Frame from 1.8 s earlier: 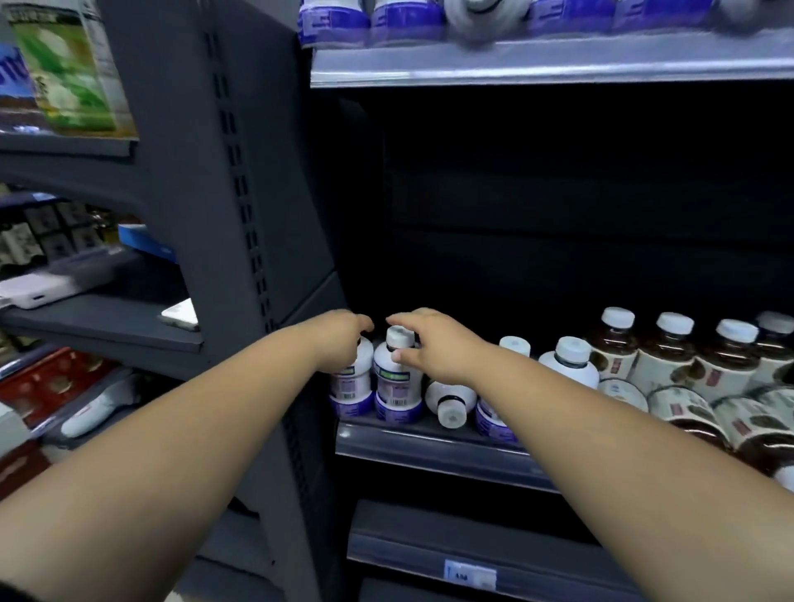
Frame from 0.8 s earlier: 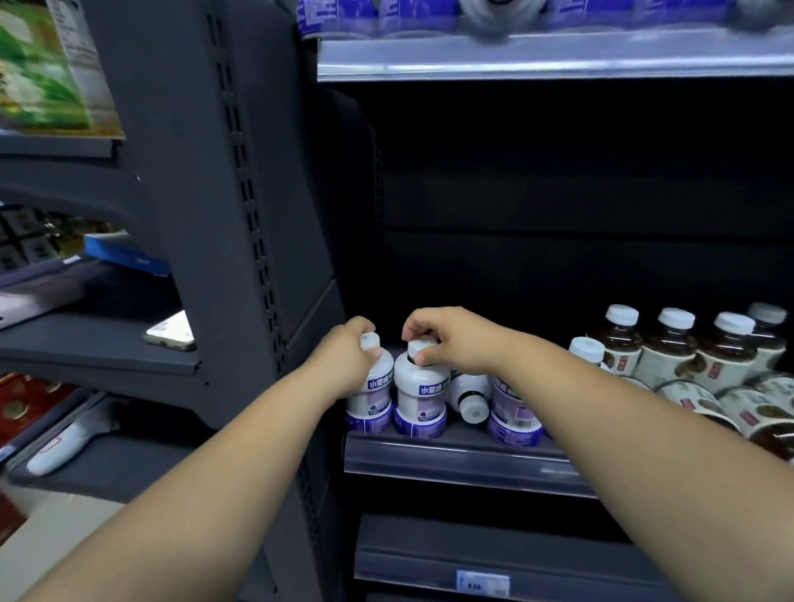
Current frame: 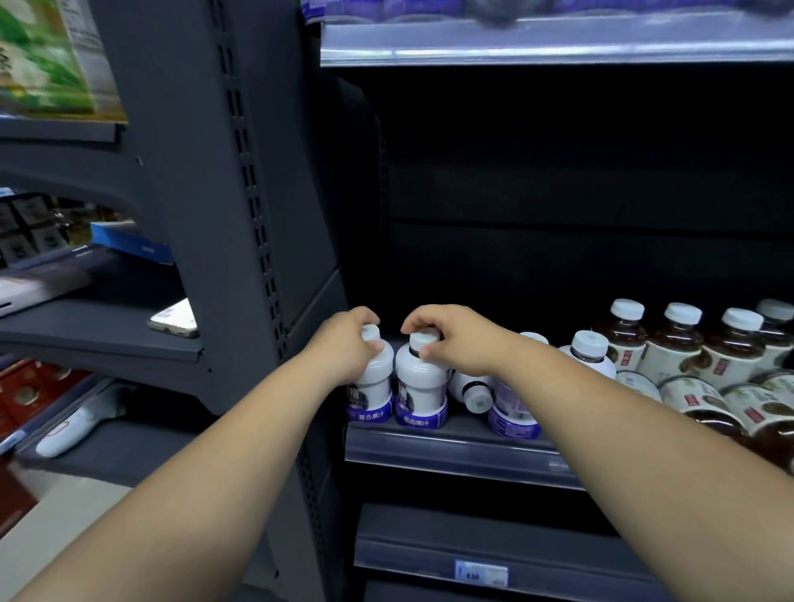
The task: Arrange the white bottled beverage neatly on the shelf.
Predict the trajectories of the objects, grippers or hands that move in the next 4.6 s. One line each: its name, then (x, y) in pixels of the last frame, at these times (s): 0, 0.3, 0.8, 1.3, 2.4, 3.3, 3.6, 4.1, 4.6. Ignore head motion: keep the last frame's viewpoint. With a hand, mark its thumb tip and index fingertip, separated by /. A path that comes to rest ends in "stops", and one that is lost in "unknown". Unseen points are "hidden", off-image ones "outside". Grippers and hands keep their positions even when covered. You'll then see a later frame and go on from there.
white bottle with purple label: (473, 389) (473, 389) (473, 389) (462, 367) (455, 361) (467, 384) stops
white bottle with purple label: (515, 400) (515, 400) (515, 400) (515, 400) (515, 400) (515, 400) (515, 400) (515, 400) (534, 388)
left hand: (377, 339)/(377, 315) (370, 337)/(373, 316) (374, 333)/(372, 316) (428, 338)/(432, 309) (427, 347)/(437, 328) (428, 344)/(432, 323) (433, 350)/(434, 329) (471, 354)/(471, 327) (488, 354)/(492, 336)
right hand: (419, 350)/(403, 331) (414, 351)/(395, 325) (407, 350)/(402, 326) (447, 387)/(452, 330) (471, 402)/(449, 380) (469, 346)/(452, 331) (459, 350)/(467, 338) (485, 354)/(485, 311) (519, 362)/(529, 339)

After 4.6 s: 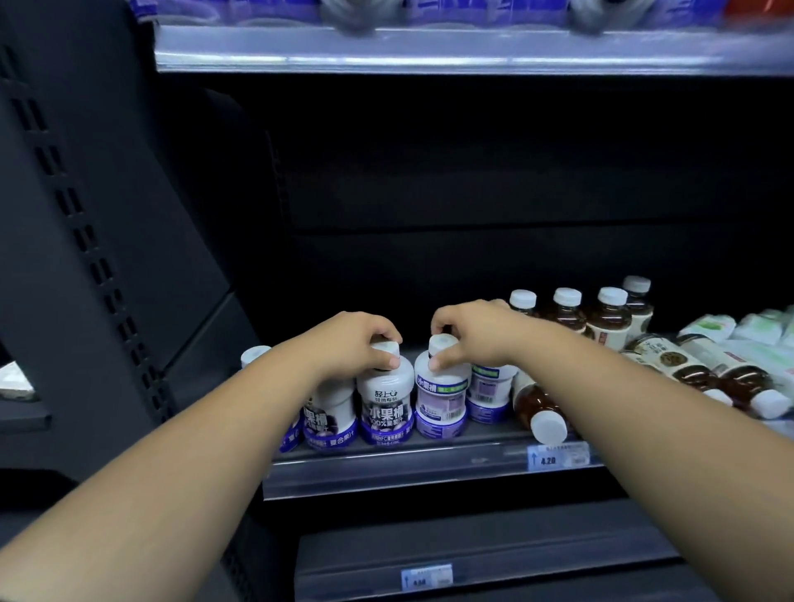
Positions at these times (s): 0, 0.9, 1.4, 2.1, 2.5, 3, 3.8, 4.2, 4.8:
white bottle with purple label: (287, 428) (287, 428) (287, 428) (266, 412) (268, 406) (247, 392) stops
white bottle with purple label: (329, 412) (329, 412) (320, 401) (305, 376) stops
left hand: (398, 362)/(401, 342) (386, 359)/(394, 339) (303, 364)/(329, 337) (281, 372)/(311, 329) (254, 364)/(295, 330) (438, 374)/(441, 335) (455, 357)/(450, 331) (454, 349)/(449, 329) (469, 359)/(459, 326)
right hand: (428, 365)/(436, 340) (435, 366)/(418, 344) (377, 357)/(367, 323) (360, 363)/(356, 343) (364, 369)/(356, 337) (479, 362)/(471, 318) (489, 361)/(475, 333) stops

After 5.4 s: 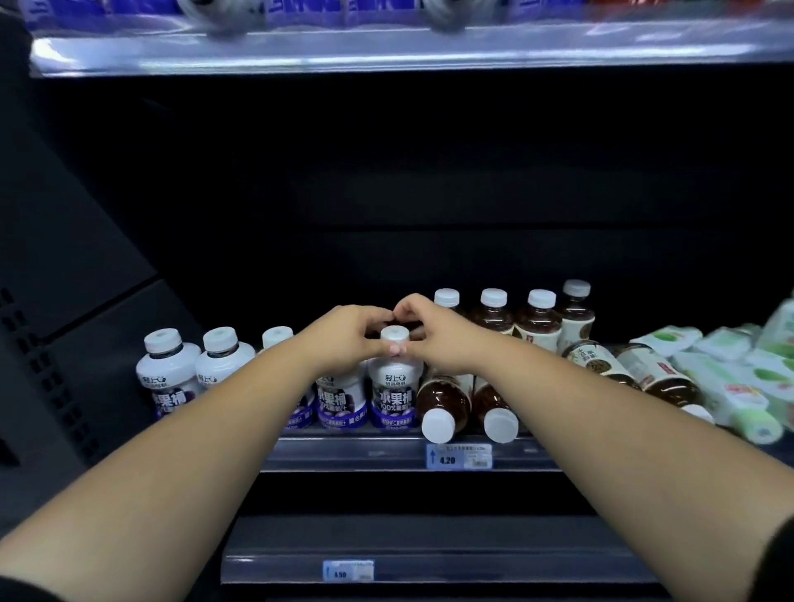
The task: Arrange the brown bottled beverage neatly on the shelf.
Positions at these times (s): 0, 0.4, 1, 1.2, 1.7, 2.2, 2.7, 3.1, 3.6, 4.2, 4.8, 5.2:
brown bottle with white cap: (447, 300) (447, 300) (446, 328) (446, 328) (448, 309) stops
brown bottle with white cap: (493, 313) (493, 313) (492, 327) (498, 324) (515, 321) (518, 321) (531, 318) stops
brown bottle with white cap: (538, 321) (538, 321) (538, 321) (538, 321) (550, 328) (547, 329) (549, 330) (546, 330) (554, 322) stops
brown bottle with white cap: (574, 314) (574, 314) (574, 314) (574, 314) (574, 314) (574, 314) (582, 319) (587, 324) stops
brown bottle with white cap: (443, 403) (443, 403) (443, 403) (443, 403) (443, 403) (443, 403) (443, 403) (443, 403) (443, 403) (449, 393) (456, 380) (454, 375)
brown bottle with white cap: (495, 410) (495, 410) (495, 410) (495, 410) (495, 410) (495, 410) (495, 410) (495, 410) (495, 410) (495, 391) (516, 377) (512, 373)
left hand: (405, 349)/(403, 320) (447, 326)/(445, 291) (448, 310)/(456, 292) (452, 309)/(454, 293) (500, 304)/(502, 278) (508, 303)/(506, 289) (551, 305)/(556, 288) (546, 305)/(552, 287) (528, 339)/(535, 302) (436, 466)/(456, 426) (471, 349)/(474, 332) (465, 342)/(462, 322)
right hand: (389, 348)/(391, 316) (495, 313)/(488, 287) (494, 302)/(479, 286) (491, 303)/(484, 287) (538, 302)/(536, 285) (544, 308)/(527, 292) (573, 292)/(568, 276) (579, 291)/(570, 285) (566, 315)/(559, 271) (506, 459)/(473, 411) (512, 346)/(507, 331) (502, 344)/(494, 325)

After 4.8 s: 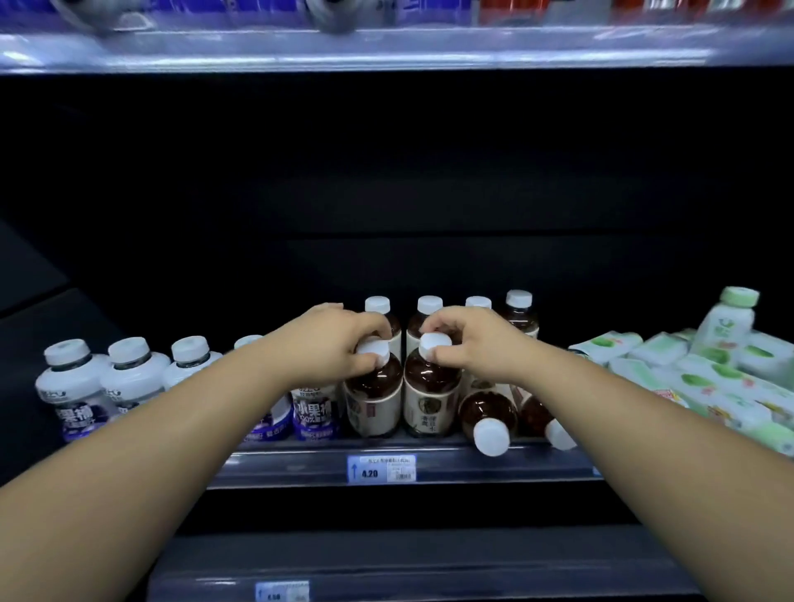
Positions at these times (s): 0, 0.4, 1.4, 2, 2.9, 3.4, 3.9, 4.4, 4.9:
brown bottle with white cap: (373, 390) (374, 384) (392, 384) stops
brown bottle with white cap: (488, 413) (488, 413) (488, 413) (488, 413) (495, 406) (495, 406) (495, 392) (484, 383) (483, 383)
brown bottle with white cap: (543, 420) (543, 420) (543, 420) (543, 420) (538, 401) (531, 395) (527, 399) (543, 383) (537, 382)
left hand: (382, 357)/(388, 339) (382, 350)/(382, 329) (382, 315)/(389, 294) (382, 322)/(391, 310) (520, 477)/(517, 417) (499, 455)/(518, 421) (525, 402)/(515, 364) (507, 345)/(496, 333) (516, 350)/(490, 332)
right hand: (425, 353)/(420, 338) (419, 352)/(412, 332) (428, 314)/(416, 285) (413, 321)/(408, 307) (544, 437)/(523, 396) (569, 441)/(550, 418) (569, 438)/(540, 408) (543, 355)/(560, 344) (536, 343)/(542, 335)

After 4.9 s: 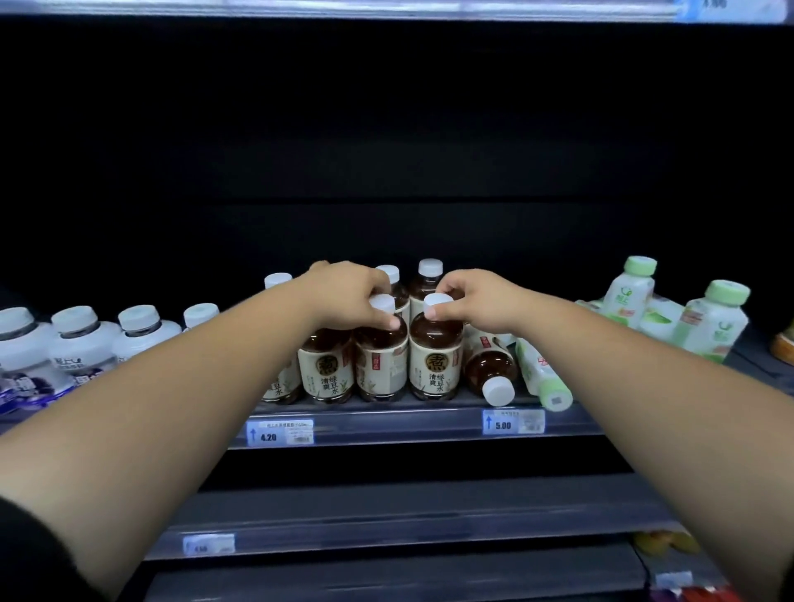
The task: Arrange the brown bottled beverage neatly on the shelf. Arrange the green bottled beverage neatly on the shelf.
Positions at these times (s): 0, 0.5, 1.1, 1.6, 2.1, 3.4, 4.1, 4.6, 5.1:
brown bottle with white cap: (429, 279) (429, 279) (427, 289) (430, 290) (435, 292) (442, 292) stops
brown bottle with white cap: (490, 366) (490, 366) (490, 366) (490, 366) (490, 366) (501, 352) (491, 348) (492, 330) (492, 330)
pale bottle with green cap: (542, 375) (542, 375) (542, 375) (542, 375) (542, 375) (542, 375) (542, 375) (542, 375) (556, 363)
left hand: (400, 319)/(384, 301) (386, 286)/(382, 287) (358, 287)/(370, 270) (343, 294)/(356, 280) (395, 284)/(404, 271) (454, 327)/(453, 292) (449, 310)/(453, 288) (553, 393)/(551, 342) (580, 413)/(556, 379)
right hand: (422, 312)/(434, 304) (423, 310)/(430, 306) (411, 273)/(407, 257) (421, 275)/(420, 261) (425, 283)/(424, 273) (497, 385)/(479, 350) (479, 315)/(480, 305) (572, 382)/(576, 333) (620, 416)/(622, 378)

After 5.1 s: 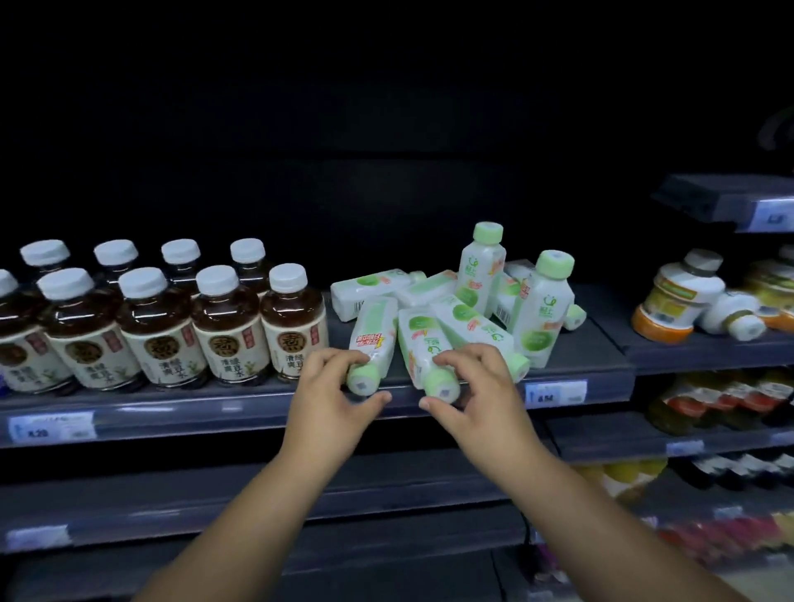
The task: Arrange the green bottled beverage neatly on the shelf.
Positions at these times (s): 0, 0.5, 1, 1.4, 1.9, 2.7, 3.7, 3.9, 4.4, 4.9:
pale bottle with green cap: (372, 343) (371, 339) (376, 328) (379, 331) (375, 347) (373, 361) stops
pale bottle with green cap: (426, 351) (427, 345) (431, 323) (439, 329) (427, 345) (430, 356) stops
pale bottle with green cap: (542, 310) (542, 310) (542, 310) (542, 310) (542, 310) (551, 309) (620, 297) stops
pale bottle with green cap: (479, 268) (479, 268) (479, 268) (479, 268) (479, 268) (479, 268) (483, 273) (472, 278) (509, 303) (514, 276)
left hand: (388, 398)/(368, 360) (381, 378)/(369, 355) (390, 274)/(373, 262) (399, 330)/(384, 315) (406, 386)/(382, 366) (569, 313)/(566, 257) (464, 279)/(445, 246) (436, 280)/(421, 239) (406, 279)/(392, 247) (406, 270)/(384, 278)
right hand: (420, 402)/(430, 360) (420, 386)/(433, 357) (432, 278)/(433, 259) (446, 331)/(451, 307) (430, 387)/(442, 362) (552, 283)/(556, 256) (503, 264)/(490, 215) (465, 260)/(466, 214) (480, 267)/(474, 236) (407, 270)/(434, 243)

